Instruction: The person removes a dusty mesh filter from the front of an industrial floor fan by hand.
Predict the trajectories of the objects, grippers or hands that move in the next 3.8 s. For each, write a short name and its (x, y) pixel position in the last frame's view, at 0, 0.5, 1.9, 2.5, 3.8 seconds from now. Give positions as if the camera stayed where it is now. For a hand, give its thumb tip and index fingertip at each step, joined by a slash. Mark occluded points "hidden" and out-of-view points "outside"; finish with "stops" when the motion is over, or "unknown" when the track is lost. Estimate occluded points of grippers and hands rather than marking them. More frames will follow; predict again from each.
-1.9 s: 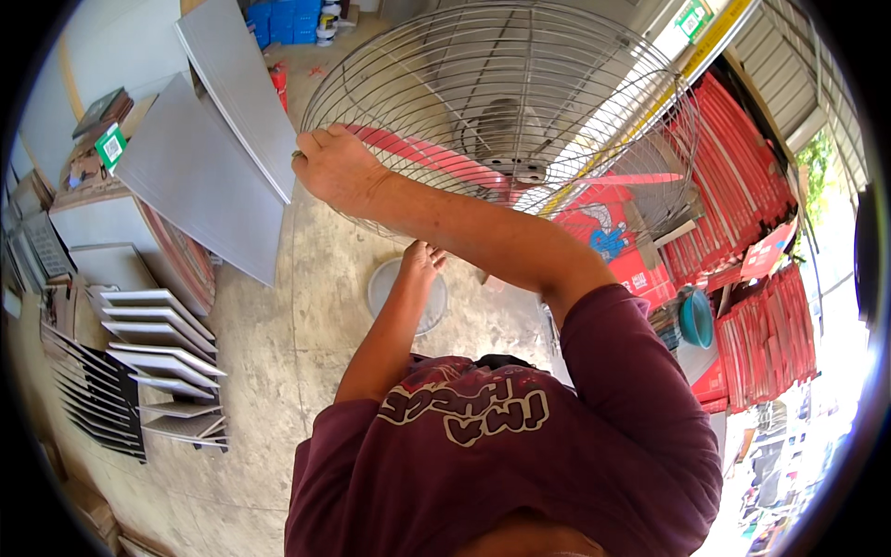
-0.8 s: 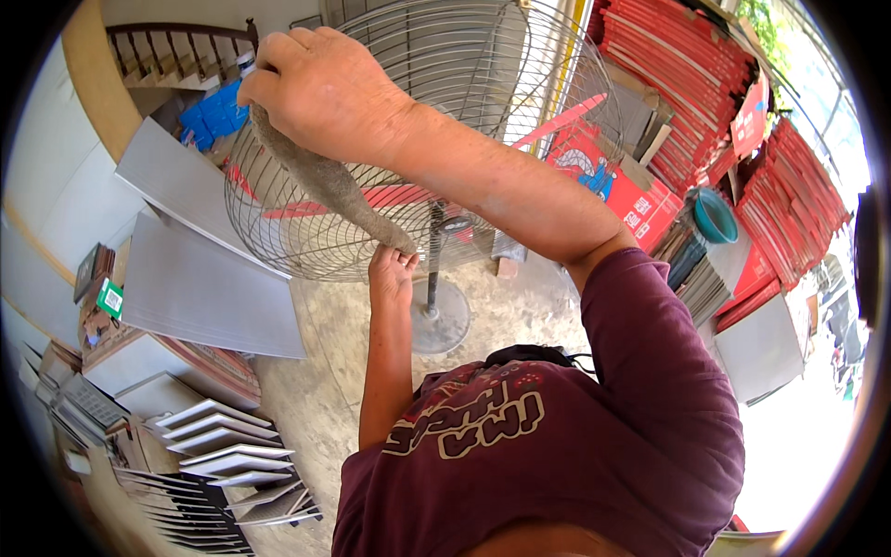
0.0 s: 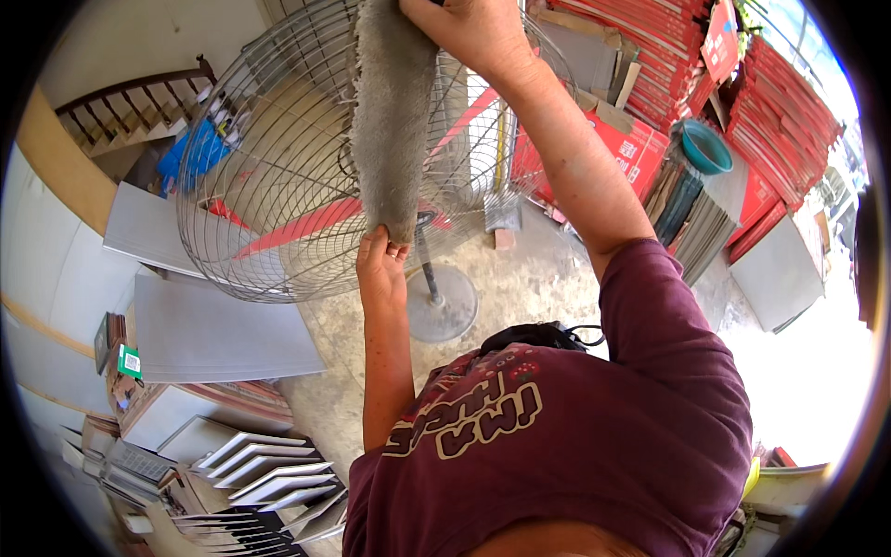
dusty gray fabric strip: (391, 125) (487, 126) (490, 209) (497, 212) (518, 118)
left hand: (379, 230)/(382, 221) (425, 208)/(420, 212) (515, 174)/(522, 164) (554, 149)/(559, 151) (557, 44)/(568, 38)
right hand: outside (549, 20)/(544, 7) (474, 235)/(474, 237) (456, 236)/(455, 235) (491, 189)/(485, 193)

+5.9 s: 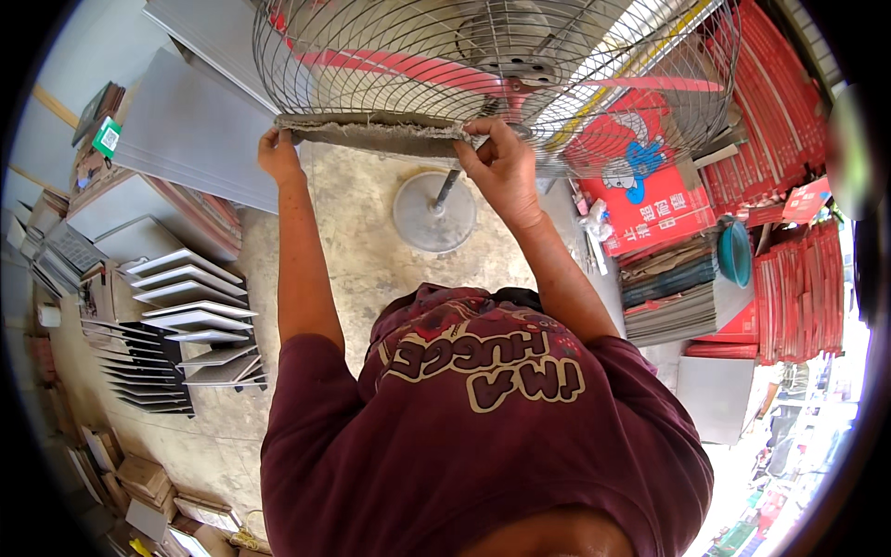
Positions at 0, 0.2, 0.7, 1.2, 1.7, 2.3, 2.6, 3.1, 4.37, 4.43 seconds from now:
dusty gray fabric strip: (373, 135) (390, 145) (427, 136) hidden hidden hidden (383, 128) (360, 67) (560, 13) (566, 15)
left hand: (286, 125)/(282, 125) (319, 138)/(317, 139) (426, 156)/(426, 155) (436, 142)/(444, 134) (429, 148)/(438, 149) (426, 143)/(433, 145) (429, 142)/(432, 143) (435, 133)/(438, 132) (467, 117)/(470, 126) (469, 118)/(472, 128)
right hand: (465, 148)/(475, 133) (462, 153)/(470, 139) (429, 111)/(424, 98) (315, 142)/(303, 138) (290, 134)/(287, 128) (278, 98)/(268, 90) (274, 57)/(264, 47) outside outside outside

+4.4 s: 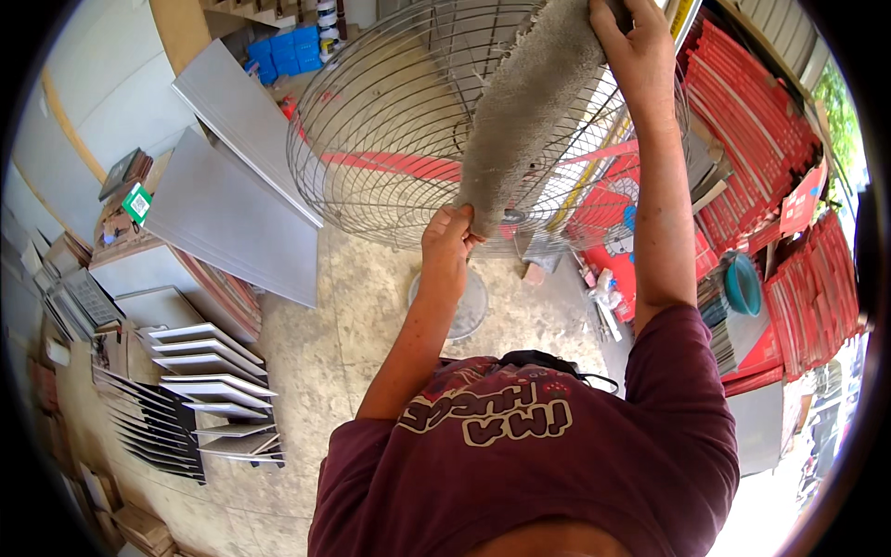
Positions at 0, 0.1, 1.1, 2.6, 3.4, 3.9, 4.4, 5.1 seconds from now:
dusty gray fabric strip: (522, 111) (528, 111) (584, 146) (540, 246) (550, 236) (573, 253) (600, 225) (635, 176)
left hand: (463, 208)/(467, 215) (465, 208)/(469, 216) (495, 201)/(488, 197) (538, 234)/(534, 226) (610, 215)/(620, 206) (638, 233)/(647, 235) (677, 206)/(679, 211) (706, 148)/(717, 153)
right hand: (601, 2)/outside (613, 8)/outside (688, 73)/(689, 62) (579, 248)/(580, 249) (514, 260)/(510, 258) (517, 250)/(508, 252) (532, 240)/(523, 241) (572, 227)/(563, 228)

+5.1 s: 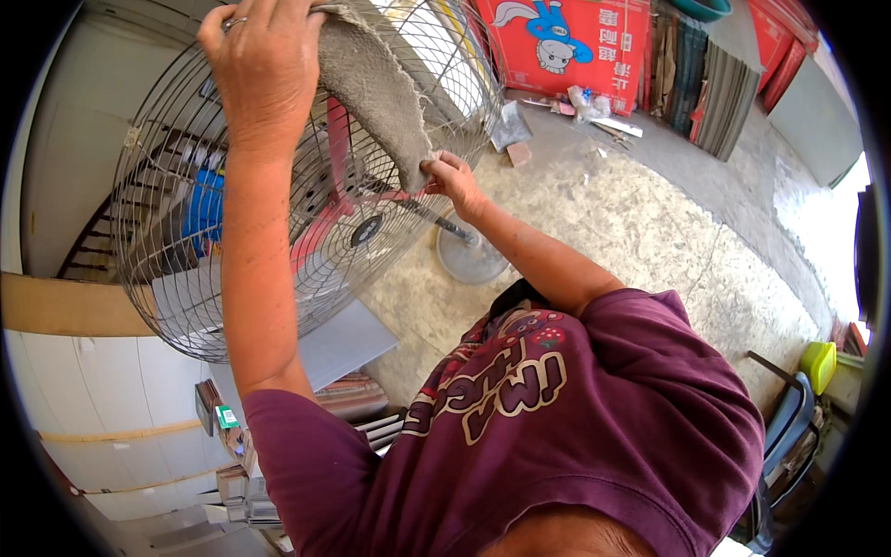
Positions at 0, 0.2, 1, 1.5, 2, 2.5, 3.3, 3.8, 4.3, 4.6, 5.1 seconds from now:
dusty gray fabric strip: (379, 91) (332, 103) (270, 220) (292, 270) (307, 281) (344, 280) (393, 297) (362, 305) (358, 336) (368, 325) (334, 341)
left hand: (328, 9)/outside (254, 38)/(253, 27) (156, 265)/(143, 262) (216, 318)/(203, 322) (244, 331)/(235, 338) (294, 324)/(290, 329) (390, 332)/(391, 334) (399, 321)/(400, 318) (391, 287)/(401, 288) (401, 288)/(406, 287) (373, 308)/(370, 304)
right hand: (427, 162)/(426, 168) (417, 162)/(417, 165) (390, 177)/(393, 168) (389, 187)/(391, 179) (388, 201)/(391, 191) (398, 207)/(401, 196) (384, 259)/(377, 248) (315, 307)/(305, 303) (300, 366)/(295, 369) (316, 351)/(308, 350) (268, 377)/(259, 381)

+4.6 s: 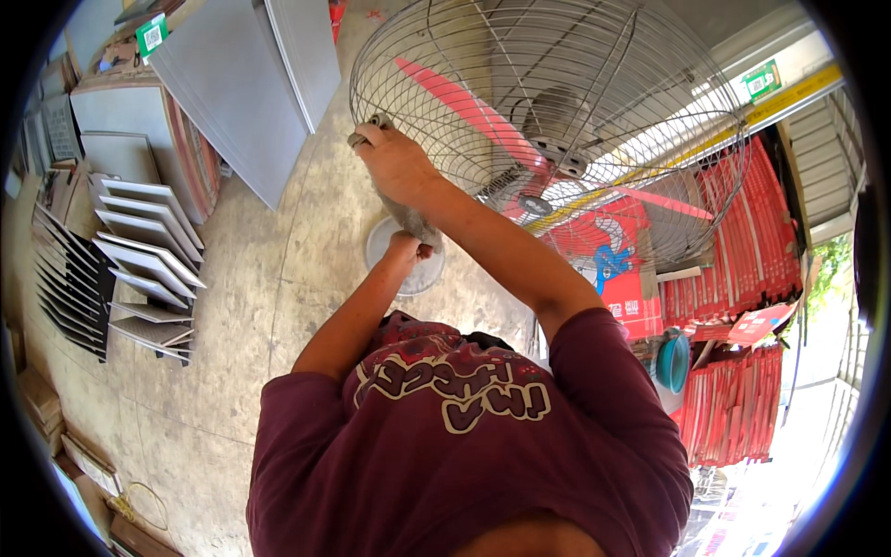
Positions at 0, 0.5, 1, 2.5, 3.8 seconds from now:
dusty gray fabric strip: (398, 209) (396, 182) (471, 89) (591, 101) (600, 91)
left hand: (429, 226)/(430, 231) (406, 204)/(408, 200) (432, 171)/(432, 169) (488, 204)/(490, 202) (315, 352)/(307, 348)
right hand: (372, 159)/(365, 146) (372, 109)/(362, 94) (547, 34)/outside (678, 3)/(674, 8) outside/(666, 9)

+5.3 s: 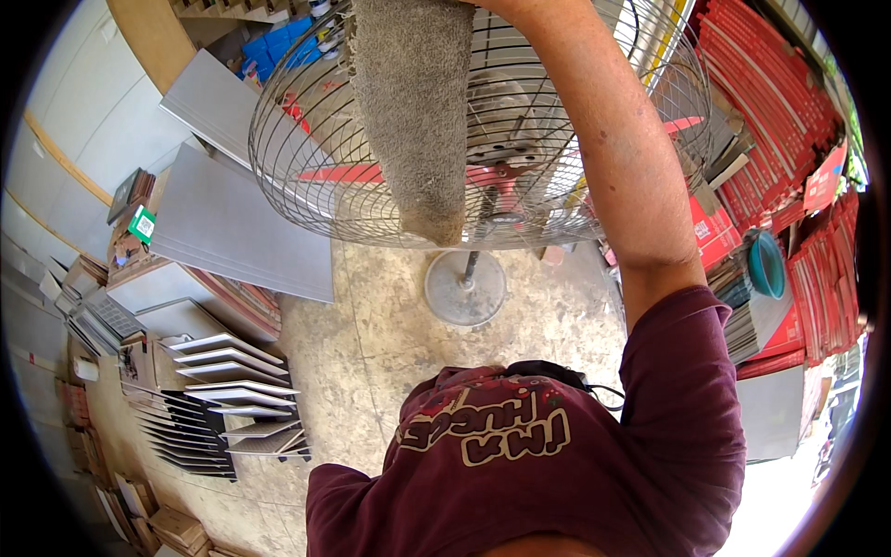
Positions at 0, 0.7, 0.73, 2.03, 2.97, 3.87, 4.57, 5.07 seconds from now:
dusty gray fabric strip: (416, 111) (416, 114) (417, 114) (414, 115) (430, 163) (423, 116) (384, 131) (339, 187)
left hand: (411, 421)/(405, 421) (412, 422)/(405, 422) (412, 422)/(405, 422) (412, 421)/(406, 422) (430, 335)/(428, 323) (404, 213)/(414, 195) (376, 213)/(385, 199) (376, 234)/(381, 236)
right hand: outside outside outside outside outside outside outside (257, 151)/(235, 151)

